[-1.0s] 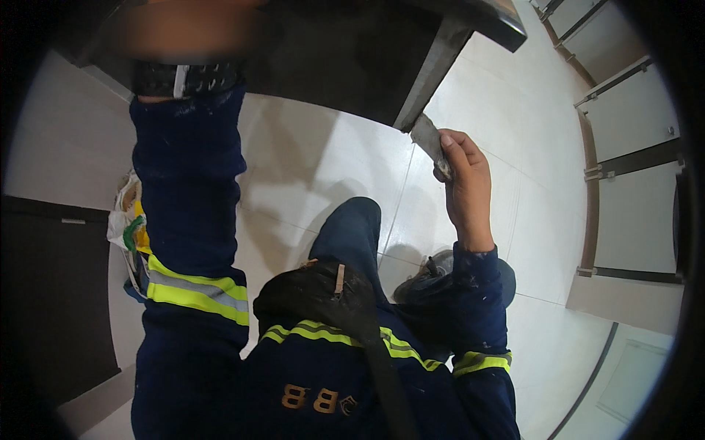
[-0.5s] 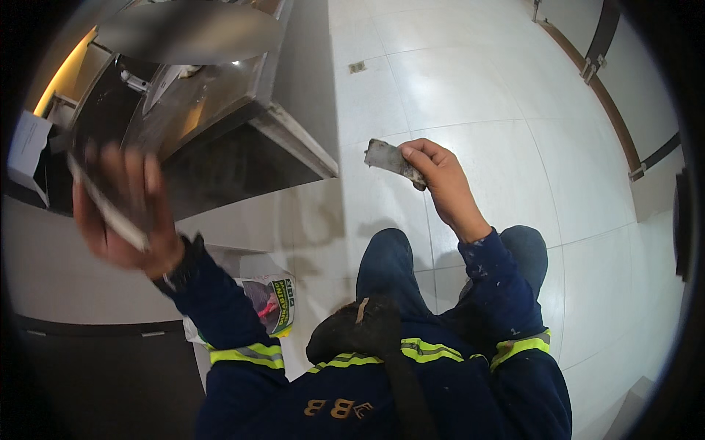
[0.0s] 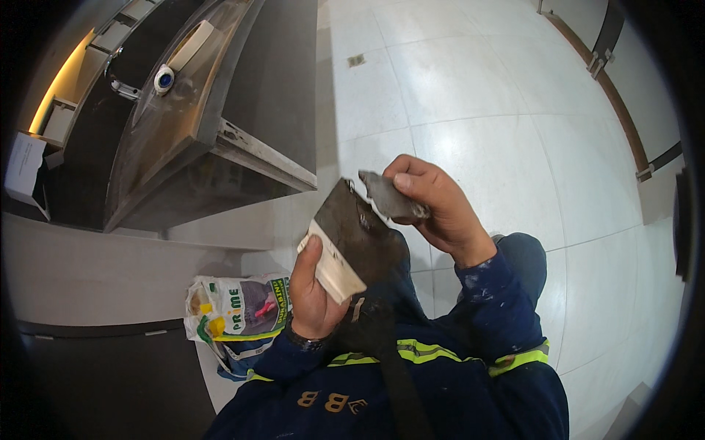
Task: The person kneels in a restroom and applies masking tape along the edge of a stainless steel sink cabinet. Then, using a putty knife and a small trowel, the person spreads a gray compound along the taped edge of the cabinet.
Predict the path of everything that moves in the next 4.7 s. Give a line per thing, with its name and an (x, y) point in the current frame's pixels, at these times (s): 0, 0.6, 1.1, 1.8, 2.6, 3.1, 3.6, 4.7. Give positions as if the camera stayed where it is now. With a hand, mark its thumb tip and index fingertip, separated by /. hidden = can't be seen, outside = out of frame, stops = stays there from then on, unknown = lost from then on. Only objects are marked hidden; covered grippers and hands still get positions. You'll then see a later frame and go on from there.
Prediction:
small metal putty knife: (391, 196) (399, 182) (425, 124) (421, 113) (416, 117) (413, 119) (329, 131) (283, 151)
wide scraper with cream handle: (346, 239) (367, 224) (384, 193) (390, 176) (410, 193) (179, 286) (71, 148) (67, 136)
left hand: (310, 240)/(337, 211) (326, 225)/(343, 191) (340, 196)/(369, 173) (349, 182)/(369, 144) (360, 191)/(395, 163) (154, 301)/(168, 264) (54, 188)/(62, 141) (51, 175)/(60, 136)
right hand: (394, 175)/(382, 184) (407, 165)/(401, 174) (442, 149)/(442, 131) (467, 136)/(444, 107) (431, 119)/(416, 152) (437, 118)/(422, 121) (366, 130)/(346, 112) (314, 136)/(284, 140)

